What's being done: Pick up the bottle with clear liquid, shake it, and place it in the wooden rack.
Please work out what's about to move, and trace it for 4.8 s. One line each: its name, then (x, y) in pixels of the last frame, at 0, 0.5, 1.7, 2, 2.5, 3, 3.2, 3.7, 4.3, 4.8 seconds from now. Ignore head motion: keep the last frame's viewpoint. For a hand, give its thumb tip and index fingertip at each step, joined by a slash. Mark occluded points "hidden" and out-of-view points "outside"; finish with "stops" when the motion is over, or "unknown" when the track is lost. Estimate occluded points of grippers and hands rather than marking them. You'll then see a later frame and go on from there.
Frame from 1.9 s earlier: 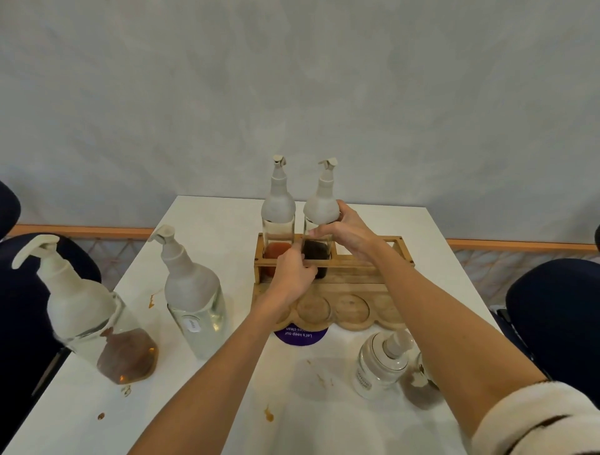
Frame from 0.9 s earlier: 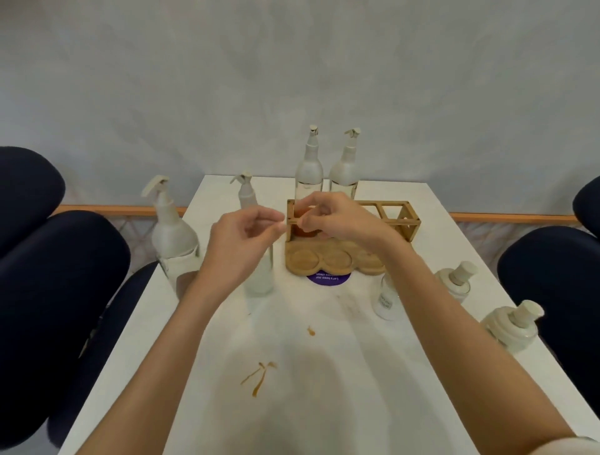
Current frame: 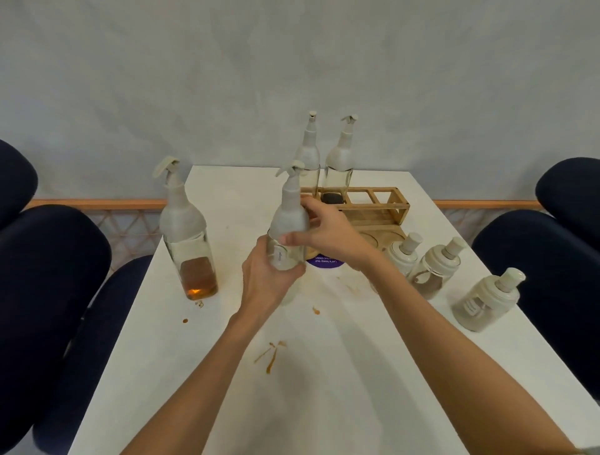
glass bottle with clear liquid: (287, 239) (362, 277) (362, 284) (362, 284) (363, 285) (364, 282) (364, 279) (363, 280) (362, 281) (364, 287)
left hand: (307, 261)/(281, 243) (377, 314)/(353, 287) (375, 320)/(353, 279) (375, 320)/(355, 278) (372, 323)/(359, 284) (380, 315)/(354, 273) (379, 314)/(353, 273) (377, 315)/(353, 271) (377, 318)/(354, 274) (377, 324)/(359, 281)
right hand: (278, 239)/(287, 207) (357, 281)/(358, 245) (356, 283)/(373, 245) (358, 282)/(366, 244) (357, 293)/(358, 258) (368, 281)/(367, 242) (356, 274)/(367, 239) (364, 273)/(359, 244) (375, 283)/(366, 242) (363, 303)/(355, 256)

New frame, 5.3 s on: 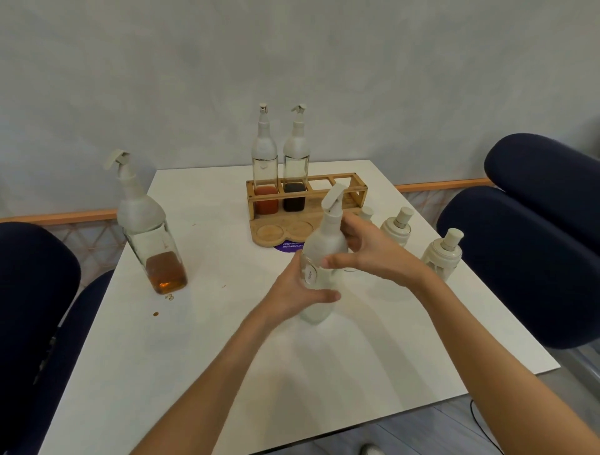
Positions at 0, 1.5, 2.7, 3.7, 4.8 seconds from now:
glass bottle with clear liquid: (323, 257) (328, 251) (360, 141) (334, 135) (324, 156)
left hand: (343, 290)/(322, 248) (356, 281)/(317, 244) (377, 171)/(365, 148) (340, 159)/(322, 143) (320, 176)/(314, 174)
right hand: (319, 262)/(318, 218) (302, 244)/(324, 224) (359, 146)/(354, 121) (325, 131)/(343, 119) (314, 157)/(329, 144)

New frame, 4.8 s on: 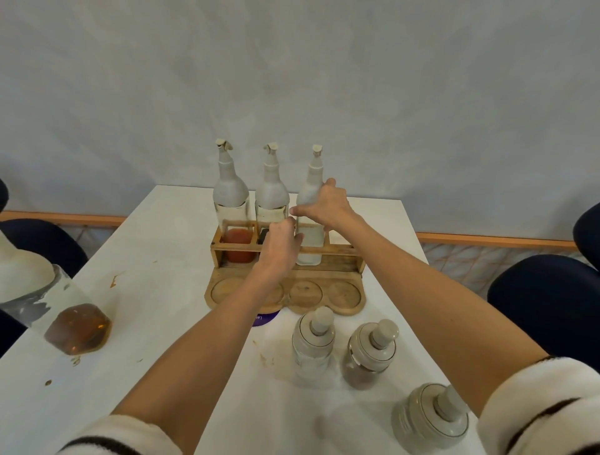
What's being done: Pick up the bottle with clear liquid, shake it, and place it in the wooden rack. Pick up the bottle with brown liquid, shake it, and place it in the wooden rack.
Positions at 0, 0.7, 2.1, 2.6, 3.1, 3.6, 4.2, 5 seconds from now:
glass bottle with brown liquid: (39, 296) (39, 296) (69, 296) (200, 349) (219, 357) (207, 360) stops
left hand: (299, 233)/(294, 228) (251, 249)/(258, 236) (78, 338)/(66, 296) (199, 398)/(195, 322) (194, 414)/(215, 337) (207, 383)/(191, 310) (206, 380)/(211, 310) (214, 379)/(205, 307)
right hand: (287, 211)/(319, 192) (257, 226)/(264, 220) outside/(64, 264) (148, 376)/(198, 322) (174, 387)/(218, 333) (177, 384)/(219, 362) (176, 384)/(216, 358) (172, 385)/(214, 361)

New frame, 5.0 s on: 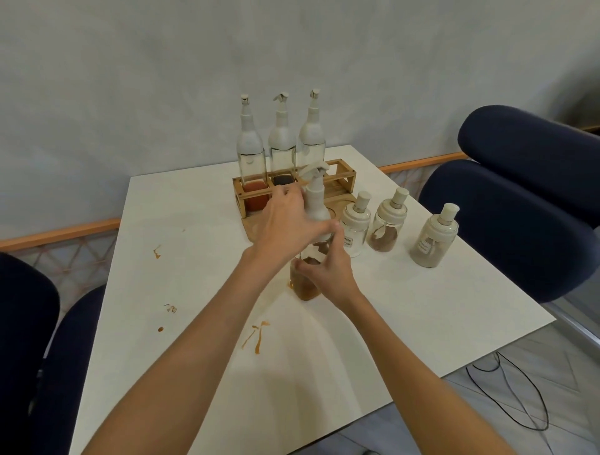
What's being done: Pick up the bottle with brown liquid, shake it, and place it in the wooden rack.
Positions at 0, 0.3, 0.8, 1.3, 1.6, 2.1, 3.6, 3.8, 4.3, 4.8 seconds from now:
left hand: (340, 220)/(306, 194) (350, 220)/(314, 200) (338, 241)/(320, 214) (347, 204)/(322, 201) (335, 204)/(330, 210) (336, 206)/(334, 213) (345, 214)/(341, 219) (344, 213)/(345, 210) (322, 236)/(326, 206) (344, 229)/(315, 195)
right hand: (293, 260)/(320, 229) (292, 259)/(319, 225) (293, 264)/(317, 233) (284, 262)/(328, 224) (289, 257)/(318, 230) (299, 268)/(305, 241) (324, 277)/(310, 236) (320, 274)/(304, 240) (317, 277)/(300, 239) (310, 275)/(302, 242)

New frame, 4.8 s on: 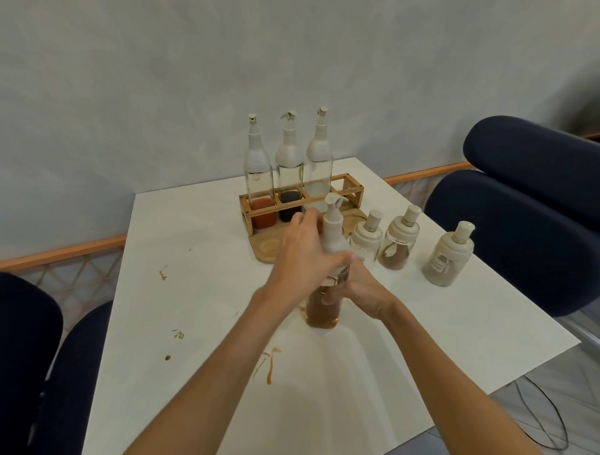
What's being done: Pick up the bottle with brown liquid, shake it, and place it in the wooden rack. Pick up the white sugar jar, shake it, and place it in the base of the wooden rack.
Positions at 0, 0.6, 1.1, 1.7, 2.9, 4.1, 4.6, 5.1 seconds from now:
glass bottle with brown liquid: (328, 267) (328, 268) (329, 267) (325, 265) (392, 80) (348, 157) stops
left hand: (359, 254)/(327, 218) (356, 275)/(338, 240) (340, 283)/(351, 250) (352, 266)/(335, 229) (392, 134)/(371, 111) (348, 181)/(347, 172) (354, 172)/(352, 164) (341, 200)/(342, 187)
right hand: (323, 301)/(314, 265) (330, 306)/(312, 274) (329, 306)/(312, 270) (314, 300)/(343, 253) (388, 110)/(389, 85) (345, 173)/(343, 159) (368, 171)/(364, 160) (401, 161)/(395, 158)

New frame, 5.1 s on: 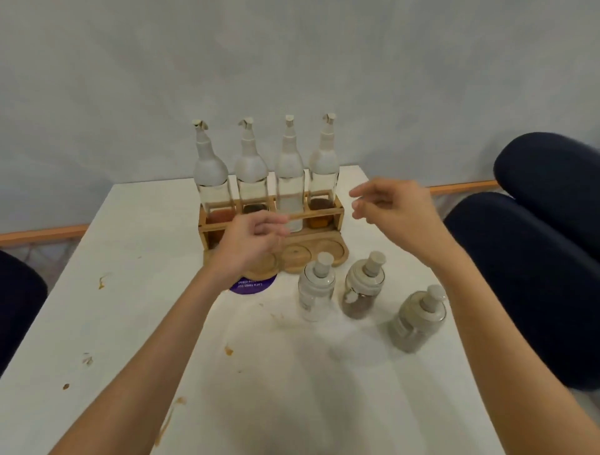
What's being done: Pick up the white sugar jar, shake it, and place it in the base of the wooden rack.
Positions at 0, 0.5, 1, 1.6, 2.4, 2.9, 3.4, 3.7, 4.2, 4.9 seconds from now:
white sugar jar: (316, 288) (316, 286) (298, 310) (299, 311) (304, 308) (304, 311) (306, 308) (306, 306) (310, 307) (304, 298)
left hand: (283, 238)/(289, 221) (329, 315)/(315, 275) (310, 336)/(301, 294) (312, 334)/(302, 293) (314, 335)/(303, 292) (313, 336)/(304, 293) (316, 335)/(304, 292) (317, 329)/(310, 291) (304, 323)/(323, 302) (315, 310)/(313, 283)
right hand: (356, 202)/(350, 196) (336, 296)/(335, 271) (300, 304)/(287, 277) (304, 327)/(281, 290) (299, 320)/(304, 287) (297, 322)/(301, 283) (294, 322)/(301, 284) (307, 316)/(297, 282) (320, 301)/(290, 267) (305, 283)/(304, 257)

